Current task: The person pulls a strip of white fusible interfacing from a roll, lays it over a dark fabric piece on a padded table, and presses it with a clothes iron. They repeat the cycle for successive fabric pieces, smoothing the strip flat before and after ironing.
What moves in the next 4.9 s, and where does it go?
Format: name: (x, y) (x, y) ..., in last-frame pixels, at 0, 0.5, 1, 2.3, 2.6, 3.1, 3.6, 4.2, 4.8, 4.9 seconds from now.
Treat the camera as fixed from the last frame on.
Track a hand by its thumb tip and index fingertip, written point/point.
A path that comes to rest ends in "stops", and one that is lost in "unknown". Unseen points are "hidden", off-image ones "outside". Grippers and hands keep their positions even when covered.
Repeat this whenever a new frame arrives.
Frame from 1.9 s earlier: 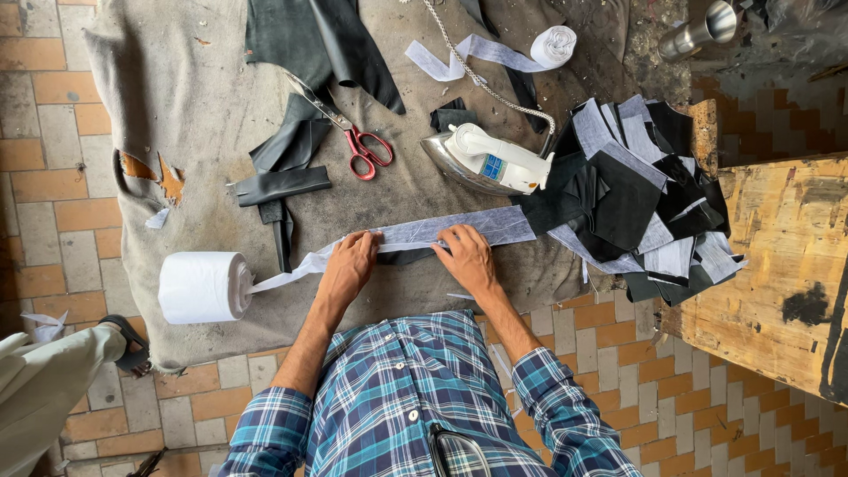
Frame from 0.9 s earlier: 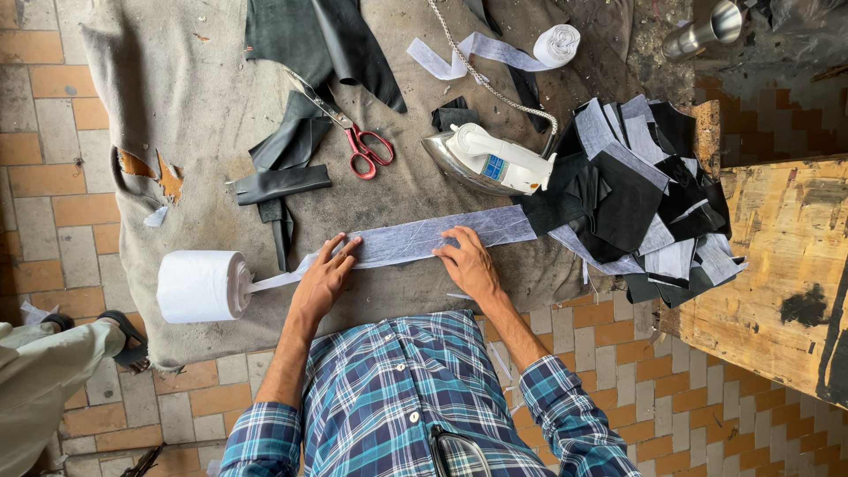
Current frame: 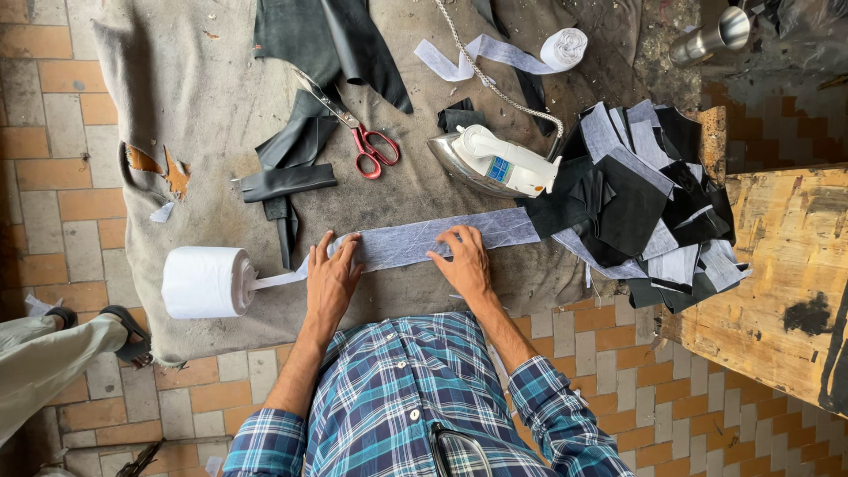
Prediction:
left hand: (360, 268)/(356, 240) (357, 269)/(353, 247) (358, 268)/(357, 244) (354, 271)/(381, 243) (352, 270)/(380, 243) (351, 271)/(379, 244) (349, 271)/(378, 244) (349, 271)/(377, 246) (335, 274)/(345, 264) (338, 276)/(338, 269)
right hand: (430, 257)/(440, 243) (432, 262)/(449, 222) (468, 246)/(525, 213) (490, 240)/(525, 217) (488, 239)/(521, 217) (496, 248)/(530, 223) (496, 246)/(530, 220) (485, 250)/(522, 220) (479, 252)/(477, 245) (469, 255)/(478, 247)

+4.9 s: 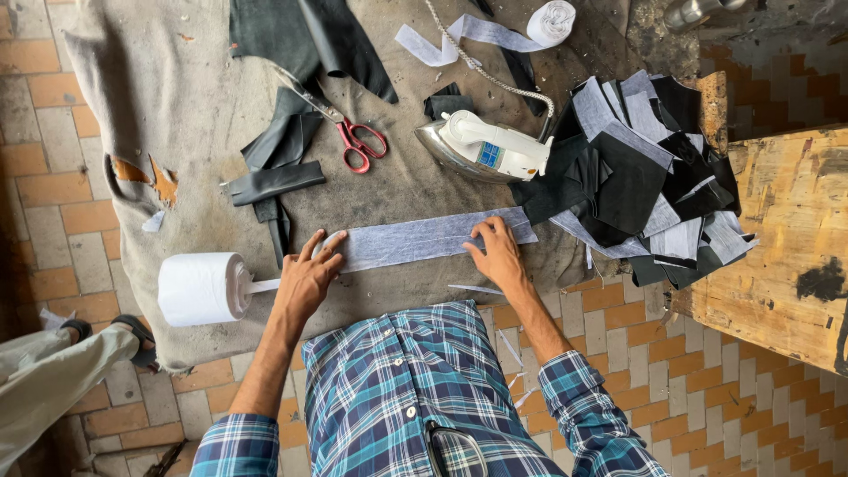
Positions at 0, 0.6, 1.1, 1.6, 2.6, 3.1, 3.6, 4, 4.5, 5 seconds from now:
white clothes iron: (484, 147) (484, 147) (484, 147) (474, 147) (441, 238) (435, 236) (467, 241) (426, 243) (398, 242) (397, 247)
white interfacing strip: (419, 238) (421, 240) (422, 242) (418, 241) (362, 251) stops
left hand: (335, 272)/(335, 265) (348, 275)/(374, 241) (367, 277)/(401, 255) (369, 274)/(403, 250) (331, 271)/(332, 240) (337, 277)/(329, 242) (336, 273)/(325, 236) (336, 268)/(324, 231) (341, 271)/(327, 234) (348, 278)/(337, 244)
right hand: (465, 243)/(474, 233) (445, 255)/(477, 233) (449, 256)/(479, 238) (456, 157)/(483, 133) (422, 256)/(450, 245) (418, 254)/(433, 243) (461, 256)/(482, 242) (418, 265)/(444, 251) (374, 267)/(405, 253) (372, 266)/(391, 259)

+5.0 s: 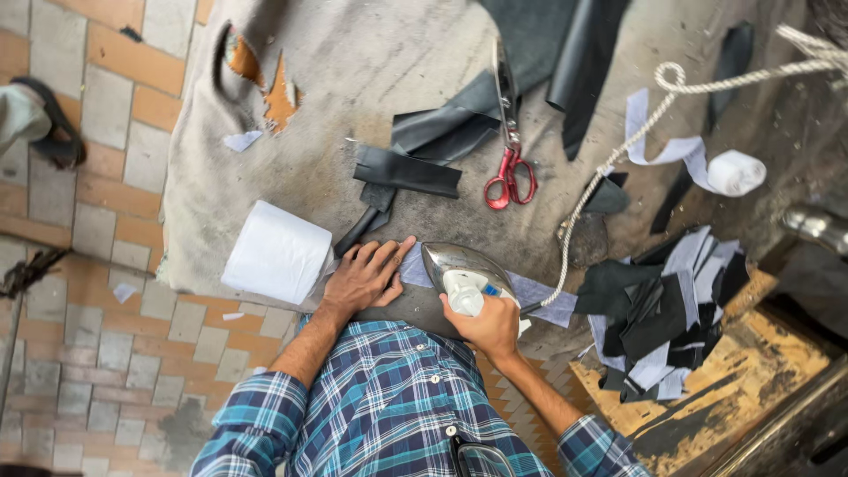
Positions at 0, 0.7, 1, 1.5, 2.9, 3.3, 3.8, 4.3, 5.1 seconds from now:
white clothes iron: (469, 285) (466, 272) (469, 268) (593, 247) (619, 257) (615, 250) stops
white interfacing strip: (416, 268) (416, 268) (416, 268) (416, 268) (416, 268) (416, 268) (499, 290) (506, 348) (525, 311)
left hand: (397, 275)/(409, 242) (392, 269)/(405, 233) (393, 259)/(410, 225) (432, 280)/(460, 250) (446, 292)/(472, 264) (403, 261)/(427, 232) (388, 245)/(394, 213) (396, 269)/(395, 253) (400, 274)/(410, 255)
right hand: (443, 299)/(461, 299) (440, 291)/(465, 291) (459, 300)/(476, 293) (572, 272)/(595, 264) (661, 216)/(664, 221) (545, 287)/(566, 271) (565, 337)/(572, 322) (601, 412)/(604, 395) (451, 229)/(465, 206)

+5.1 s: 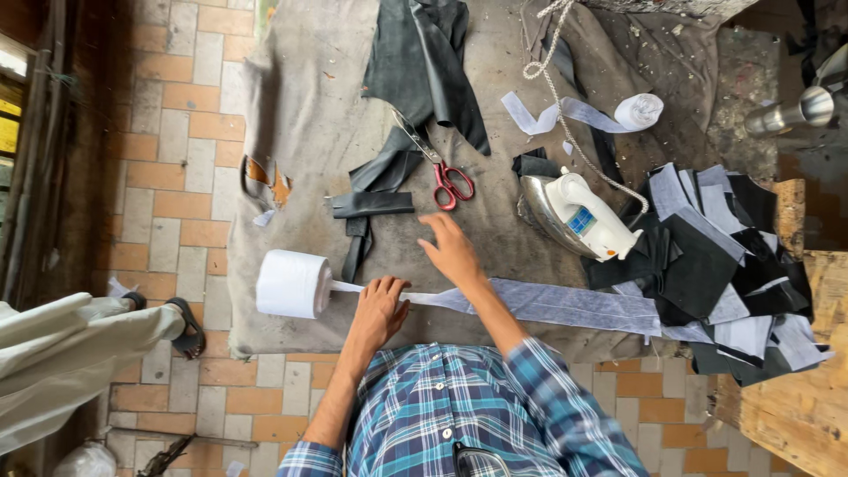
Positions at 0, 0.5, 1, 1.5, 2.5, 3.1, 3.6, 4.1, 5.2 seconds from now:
white interfacing strip: (537, 303) (547, 303) (547, 303) (503, 305) (493, 283) (495, 282) (495, 274) (479, 324) (513, 306)
dark rectangular fabric piece: (372, 204) (417, 259) (460, 277) (449, 271) stops
left hand: (407, 303)/(408, 283) (416, 282)/(409, 247) (439, 264)/(434, 256) (412, 314)/(396, 301) (455, 280)/(445, 293) (409, 299)/(397, 280) (348, 282)/(346, 267) (380, 315)/(384, 265) (492, 316)/(505, 293)
right hand: (422, 243)/(424, 222) (438, 265)/(434, 261) (483, 274)/(486, 262) (508, 309)/(518, 294) (491, 289)/(501, 269) (497, 291)/(507, 272) (497, 307)/(509, 281) (548, 300)/(540, 292) (549, 334)/(546, 325)

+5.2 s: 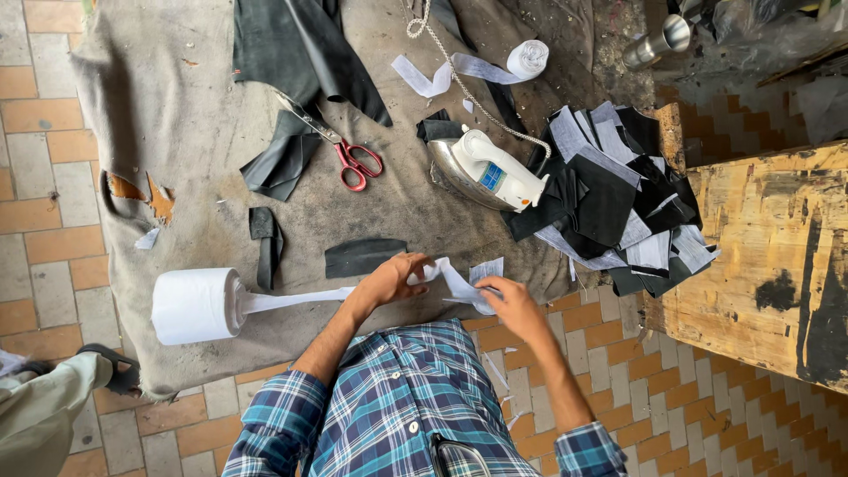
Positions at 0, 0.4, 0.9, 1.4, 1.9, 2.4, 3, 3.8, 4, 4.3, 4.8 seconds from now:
white interfacing strip: (444, 274) (452, 304) (405, 264) (398, 262) (391, 251) (385, 254) (377, 255) stops
black fabric piece with white backing: hidden hidden hidden hidden (506, 275) (481, 294) stops
left hand: (425, 289)/(433, 263) (403, 322)/(393, 318) (320, 277)/(313, 281) (327, 257)/(330, 258) (323, 268)/(304, 264) (319, 255)/(307, 264) (297, 266)/(283, 271) (294, 257)/(277, 262) (293, 258)/(276, 266) (290, 258)/(273, 263) (280, 261)/(269, 251)
right hand: (482, 293)/(478, 286) (516, 272)/(508, 264) (459, 249)/(457, 241) (465, 245)/(464, 239) (462, 238)/(462, 228) (415, 258)/(419, 238) (417, 283)/(412, 246) (413, 268)/(411, 244) stops

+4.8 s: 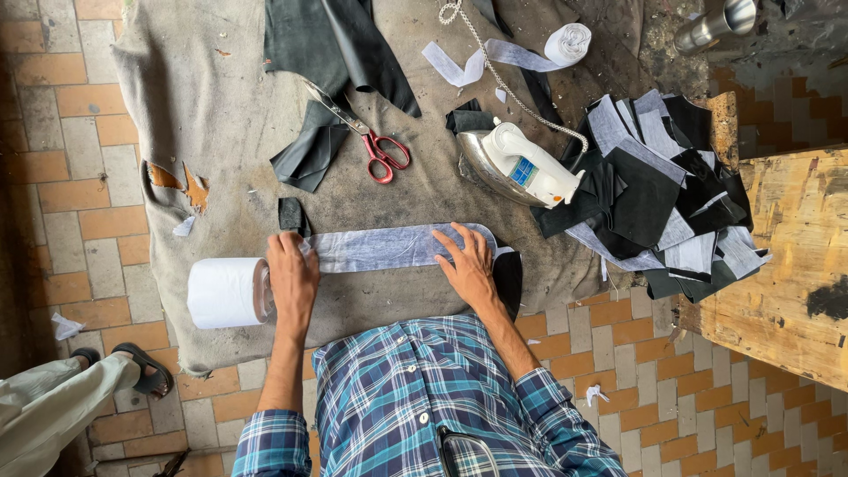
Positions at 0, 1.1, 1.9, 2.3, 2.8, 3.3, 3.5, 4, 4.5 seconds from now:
white clothes iron: (519, 164) (509, 162) (408, 242) (408, 242) (411, 243) (427, 251) (427, 254) (424, 246) (435, 250)
white interfacing strip: (401, 246) (378, 250) stops
left hand: (309, 250)/(298, 239) (352, 272)/(337, 238) (347, 265)/(328, 232) (341, 273)/(326, 244) (349, 284)/(337, 255) (353, 289)/(342, 262) (353, 291)/(341, 263) (344, 284)/(330, 255) (338, 269)/(321, 240)
right hand: (436, 260)/(435, 234) (510, 172)/(536, 149) (405, 256)/(427, 238) (402, 258)/(421, 245) (399, 268)/(419, 257) (429, 278)/(434, 276) (423, 278)/(437, 277) (421, 265)/(429, 261) (420, 253)/(448, 259)

